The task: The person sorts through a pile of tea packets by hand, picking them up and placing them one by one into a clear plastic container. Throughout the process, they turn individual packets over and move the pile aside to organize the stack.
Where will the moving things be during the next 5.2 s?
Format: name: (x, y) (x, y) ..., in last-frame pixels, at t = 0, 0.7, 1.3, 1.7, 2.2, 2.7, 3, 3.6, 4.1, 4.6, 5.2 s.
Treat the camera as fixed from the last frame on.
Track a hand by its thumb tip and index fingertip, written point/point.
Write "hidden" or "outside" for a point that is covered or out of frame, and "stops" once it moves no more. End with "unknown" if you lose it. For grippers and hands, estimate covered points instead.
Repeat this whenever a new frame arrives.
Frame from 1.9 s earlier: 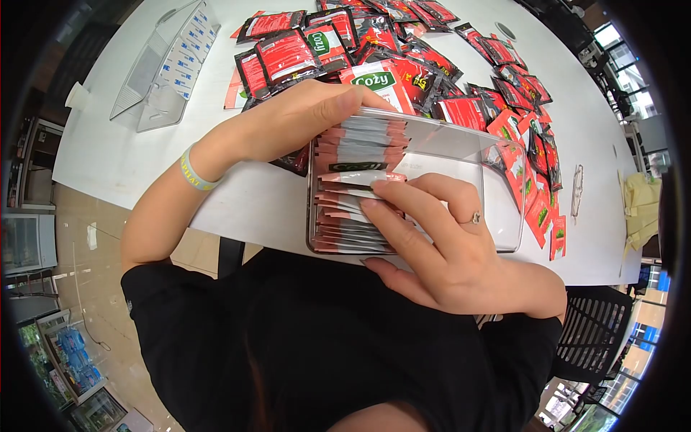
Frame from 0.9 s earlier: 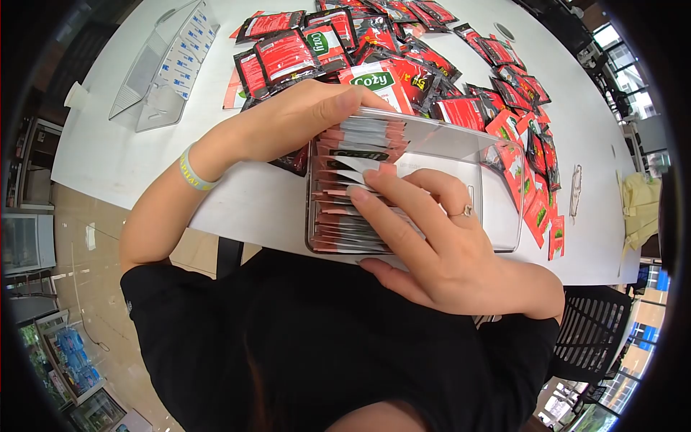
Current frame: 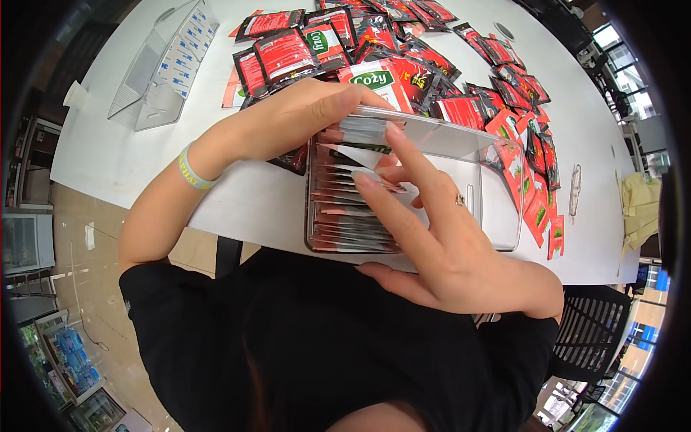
pink Cozy tea packet: hidden hidden hidden hidden hidden hidden hidden hidden hidden (456, 47) (496, 51)
left hand: (372, 91)/(383, 120) (367, 97)/(386, 120) (363, 139)/(388, 115) (354, 157)/(386, 114) (361, 116)/(393, 115) (359, 141)/(389, 114) (353, 126)/(384, 110) (344, 55)/(370, 69) (330, 80)/(339, 44) (332, 80)/(338, 37) (330, 73)/(330, 33)
right hand: (378, 267)/(360, 184) (389, 257)/(363, 184) (385, 255)/(362, 184) (383, 255)/(360, 184) (381, 254)/(359, 188) (383, 255)/(360, 187) (382, 255)/(359, 186) (437, 235)/(443, 119) (422, 38)/(411, 25) (447, 61)/(470, 64) (499, 63)/(484, 34)

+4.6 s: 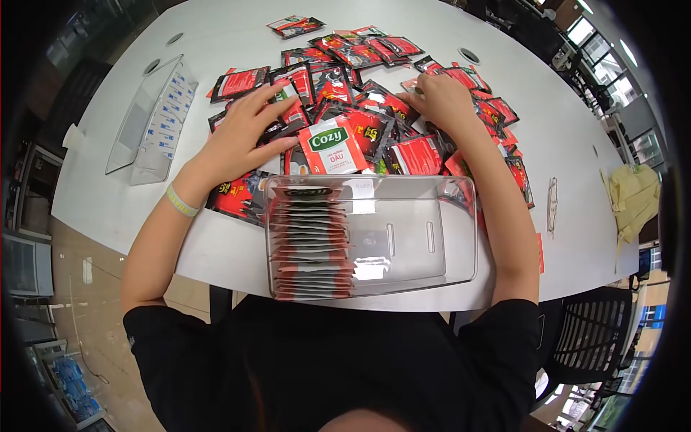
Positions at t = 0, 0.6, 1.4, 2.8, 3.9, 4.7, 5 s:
pink Cozy tea packet: (412, 86) (425, 97) (409, 188) (376, 191) (357, 189) hidden hidden
pink Cozy tea packet: hidden hidden hidden (226, 139) (365, 128) (361, 191) (365, 191)
red and black coffee sachet: hidden hidden (253, 117) (266, 124) stops
left hand: (291, 142)/(294, 99) (288, 136)/(286, 96) (236, 92)/(237, 78) (220, 120)/(222, 110) (308, 199)/(311, 96) (305, 176)/(320, 170) (284, 126)/(314, 141)
right hand: (406, 102)/(429, 100) (434, 105)/(419, 79) (446, 218)/(461, 169) (387, 200)/(382, 168) (408, 107)/(387, 58) (379, 189)/(365, 160) (377, 194)/(372, 168)

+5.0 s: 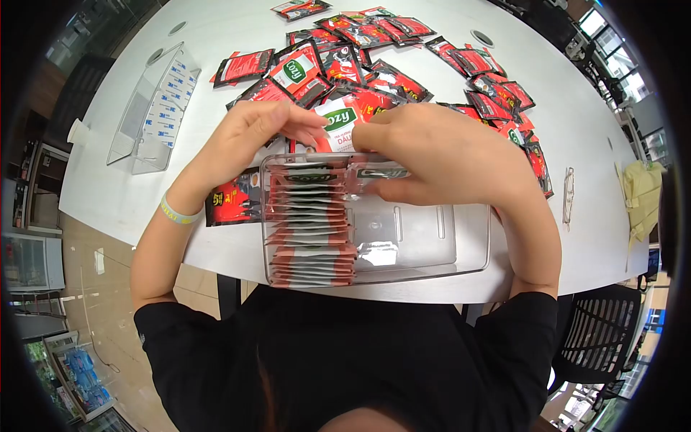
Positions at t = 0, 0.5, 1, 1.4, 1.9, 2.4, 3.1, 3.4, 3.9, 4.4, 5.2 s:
pink Cozy tea packet: hidden hidden (401, 31) (408, 24) (447, 148) (381, 184) (384, 186) (383, 194) hidden hidden hidden
pink Cozy tea packet: hidden hidden hidden (341, 10) (312, 28) (334, 66) (343, 76) (357, 107) (387, 190) (379, 185) (381, 185)
left hand: (288, 106)/(322, 123) (352, 6)/outside (363, 22)/(340, 15) (349, 10)/(335, 7) (294, 34)/(298, 28) (315, 75)/(317, 63) (318, 87)/(327, 67) (306, 125)/(349, 115) (291, 59)/(290, 20) (288, 65)/(283, 57) (300, 91)/(290, 57)
right hand: (390, 180)/(384, 151) (396, 54)/(395, 32) (412, 37)/(412, 25) (425, 39)/(423, 32) (464, 142)/(450, 117) (387, 176)/(394, 141) (385, 189)/(395, 144) (399, 136)/(392, 114) (416, 201)/(431, 185) (384, 183)/(391, 157) (511, 117)/(513, 99)

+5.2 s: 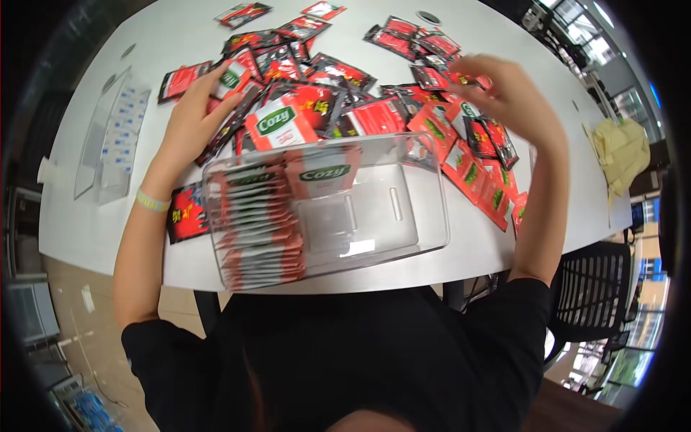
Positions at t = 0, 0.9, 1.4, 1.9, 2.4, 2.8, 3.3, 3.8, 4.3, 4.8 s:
red Cozy tea packet: (231, 80) hidden hidden (245, 77) (210, 92) (196, 90) (174, 101) (163, 112) stops
red Cozy tea packet: (280, 129) (280, 129) (280, 129) (280, 129) (280, 129) (280, 129) (245, 136) (234, 151) stops
red and black coffee sachet: (376, 119) (376, 119) (376, 119) (376, 119) (376, 119) (385, 107) hidden hidden hidden hidden
left hand: (238, 97)/(227, 65) (243, 112)/(247, 75) (247, 120)/(262, 79) (249, 121)/(261, 80) (242, 134)/(218, 79) (233, 149)/(205, 78) (243, 106)/(240, 76) (249, 123)/(227, 78) (236, 90)/(235, 73) (261, 99)/(275, 74)
right hand: (454, 86)/(455, 69) (460, 117)/(462, 94) (435, 106)/(441, 78) (431, 75)/(441, 70) (435, 98)/(444, 73) (403, 117)/(406, 76) (396, 111)/(399, 83) (371, 114)/(377, 77) (369, 107)/(371, 68) (356, 95)/(348, 69)

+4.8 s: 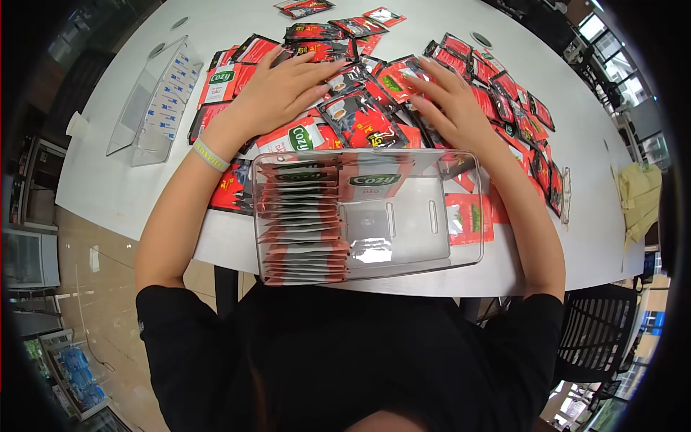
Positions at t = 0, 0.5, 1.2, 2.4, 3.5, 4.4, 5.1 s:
pink Cozy tea packet: hidden hidden hidden (457, 70) (395, 186) (372, 185) (366, 189)
red Cozy tea packet: (219, 85) (219, 85) (219, 85) (219, 85) hidden (225, 78) (298, 41)
left hand: (325, 92)/(340, 70) (318, 101)/(323, 69) (240, 54)/(258, 26) (261, 7)/outside (270, 43)/(272, 30) (240, 84)/(209, 84) (316, 76)/(286, 30)
right hand: (416, 105)/(410, 79) (335, 68)/(353, 57) (404, 48)/(401, 57) (479, 76)/(471, 25) (426, 178)/(433, 169) (396, 185)/(435, 184) (401, 103)/(405, 60)

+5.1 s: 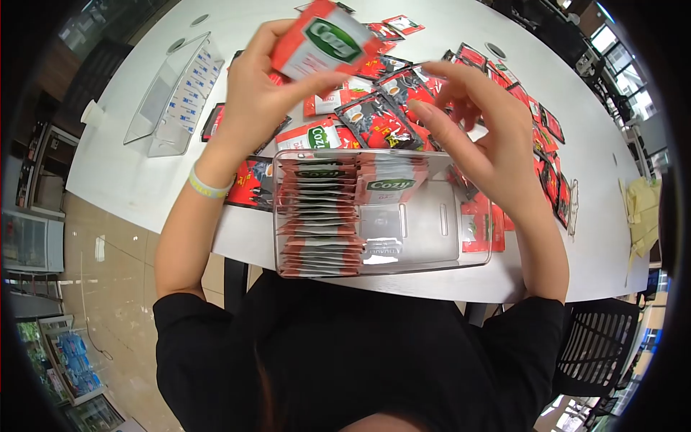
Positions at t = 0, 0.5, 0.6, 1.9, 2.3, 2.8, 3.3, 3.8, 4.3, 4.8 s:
red Cozy tea packet: (324, 45) (410, 170) (416, 175) (391, 195) (391, 195) hidden hidden hidden hidden hidden
red Cozy tea packet: (324, 102) (324, 102) (324, 102) (324, 90) (353, 58) (398, 203) (389, 204) (388, 208) (388, 208) hidden
red Cozy tea packet: (356, 95) (356, 95) (356, 95) (356, 95) (356, 95) (356, 95) (356, 95) (339, 95) (419, 143) (431, 260)
left hand: (341, 80)/(313, 34) (289, 47)/(300, 36) (281, 44)/(287, 39) (330, 115)/(308, 73) (347, 93)/(322, 18) (371, 217)/(397, 140) (332, 97)/(325, 74) (337, 97)/(325, 89) (343, 99)/(350, 94) (373, 170)/(407, 167)
right hand: (421, 110)/(426, 70) (461, 175)/(476, 171) (459, 193)/(469, 187) (420, 211)/(466, 182) (472, 196)/(504, 154) (430, 209)/(420, 181) (406, 208)/(442, 176) (428, 192)/(460, 179) (478, 180)/(479, 122) (425, 224)/(468, 117)

